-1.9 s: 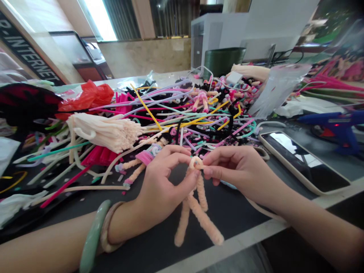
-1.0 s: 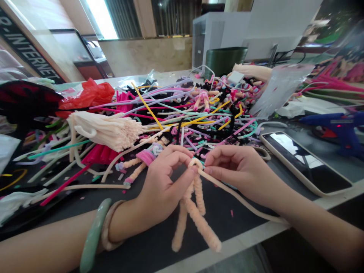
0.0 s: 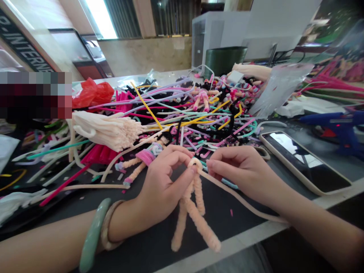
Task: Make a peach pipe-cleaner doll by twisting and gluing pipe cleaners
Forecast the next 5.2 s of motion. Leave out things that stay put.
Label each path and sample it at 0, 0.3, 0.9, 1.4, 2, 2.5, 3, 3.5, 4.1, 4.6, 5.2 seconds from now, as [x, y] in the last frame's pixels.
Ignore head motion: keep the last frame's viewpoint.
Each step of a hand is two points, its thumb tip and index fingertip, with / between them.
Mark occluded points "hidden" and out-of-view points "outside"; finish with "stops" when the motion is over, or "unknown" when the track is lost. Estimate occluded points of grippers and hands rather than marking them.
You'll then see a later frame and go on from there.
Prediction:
peach pipe-cleaner doll: [190, 197] [190, 197] [190, 197] [191, 198] [191, 199] [192, 201] [187, 202] [185, 201] [189, 200] [191, 202] [191, 205]
left hand: [193, 165]/[194, 171] [193, 166]/[194, 171] [192, 167]/[195, 169] [196, 171]/[199, 173] [197, 174]/[201, 172] [202, 174]/[204, 171] [203, 171]/[199, 174] [199, 169]/[197, 175] [200, 171]/[201, 172] [198, 174]/[201, 172] [198, 172]/[203, 177]
right hand: [206, 163]/[214, 179] [205, 166]/[204, 168] [203, 173]/[199, 169] [201, 182]/[200, 174] [202, 181]/[201, 176] [202, 181]/[202, 176] [199, 188]/[196, 176] [200, 181]/[196, 175] [203, 173]/[201, 177] [205, 174]/[201, 177] [203, 178]/[199, 176]

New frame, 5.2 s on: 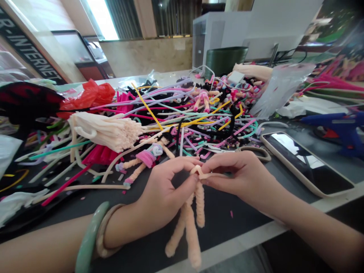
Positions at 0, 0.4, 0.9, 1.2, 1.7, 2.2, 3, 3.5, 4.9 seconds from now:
peach pipe-cleaner doll: [190, 206] [190, 206] [191, 208] [187, 207] [193, 203] [202, 199] [205, 201] [213, 199] [212, 202]
left hand: [198, 173]/[203, 178] [201, 175]/[203, 175] [203, 179]/[202, 184] [201, 178]/[199, 181] [200, 174]/[204, 175] [198, 168]/[201, 163] [201, 174]/[203, 166] [207, 180]/[201, 175] [203, 181]/[197, 179]
right hand: [202, 179]/[199, 177] [203, 175]/[198, 173] [205, 178]/[199, 180] [202, 181]/[194, 179] [202, 181]/[194, 172] [203, 171]/[198, 176] [202, 173]/[205, 183] [199, 171]/[205, 179] [205, 178]/[206, 183]

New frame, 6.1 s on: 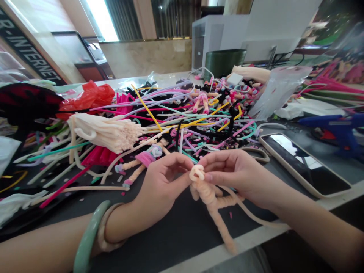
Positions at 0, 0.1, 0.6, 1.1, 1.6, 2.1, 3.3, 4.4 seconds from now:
left hand: [199, 173]/[197, 171] [200, 172]/[197, 171] [199, 174]/[197, 173] [200, 174]/[198, 173] [202, 171]/[196, 171] [199, 170]/[194, 169] [206, 177]/[198, 170] [195, 171]/[187, 171]
right hand: [201, 180]/[197, 174] [201, 179]/[197, 172] [202, 183]/[195, 179] [200, 188]/[198, 181] [198, 178]/[201, 177] [201, 179]/[206, 180] [205, 175]/[202, 179] [207, 170]/[207, 175]

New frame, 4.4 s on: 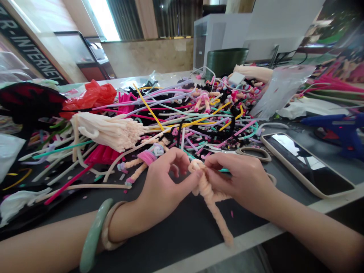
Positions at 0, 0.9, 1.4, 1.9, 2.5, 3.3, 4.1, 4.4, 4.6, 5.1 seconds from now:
peach pipe-cleaner doll: [207, 193] [207, 191] [207, 189] [206, 193] [201, 199] [196, 202] [197, 204] stops
left hand: [196, 170]/[188, 170] [200, 173]/[199, 181] [200, 173]/[204, 170] [201, 174]/[206, 170] [204, 175]/[203, 176] [206, 170]/[201, 174] [207, 174]/[204, 176] stops
right hand: [208, 169]/[209, 174] [208, 167]/[209, 173] [208, 166]/[205, 172] [212, 164]/[205, 168] [212, 178]/[208, 185] [205, 177]/[205, 181] [202, 176]/[203, 181] stops

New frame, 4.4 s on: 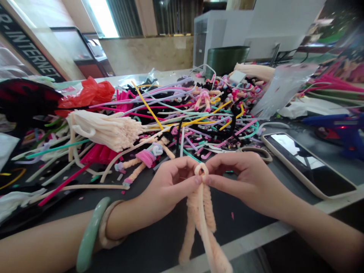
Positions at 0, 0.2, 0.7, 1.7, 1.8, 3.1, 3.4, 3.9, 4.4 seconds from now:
peach pipe-cleaner doll: [197, 207] [198, 207] [198, 207] [197, 209] [197, 210] [201, 211] [205, 209] [203, 204] [203, 201]
left hand: [207, 177]/[204, 178] [207, 177]/[204, 178] [208, 176]/[204, 177] [211, 180]/[204, 181] [213, 182]/[203, 182] [214, 191]/[204, 185] [211, 183]/[206, 182] [210, 180]/[206, 178] [211, 178]/[206, 176]
right hand: [204, 179]/[205, 183] [203, 177]/[205, 182] [202, 177]/[204, 181] [203, 181]/[206, 185] [202, 183]/[204, 184] [204, 185]/[208, 186] [205, 178]/[209, 184] [202, 180]/[207, 180] [204, 171]/[207, 178]

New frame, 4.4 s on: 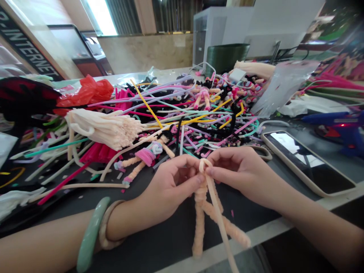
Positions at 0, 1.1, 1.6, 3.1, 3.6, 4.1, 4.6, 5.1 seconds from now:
peach pipe-cleaner doll: [202, 199] [201, 197] [198, 198] [197, 200] [197, 202] [197, 201] [195, 201] [194, 192]
left hand: [211, 176]/[206, 174] [207, 173]/[203, 171] [204, 170]/[200, 173] [203, 173]/[200, 175] [204, 174]/[200, 177] [207, 176]/[205, 175] [205, 172]/[199, 176] [198, 163]/[197, 167]
right hand: [204, 169]/[206, 176] [205, 168]/[204, 171] [203, 174]/[206, 176] [202, 180]/[210, 183] [203, 179]/[215, 185] [204, 179]/[211, 182] [203, 186]/[209, 183] [207, 176]/[202, 176]

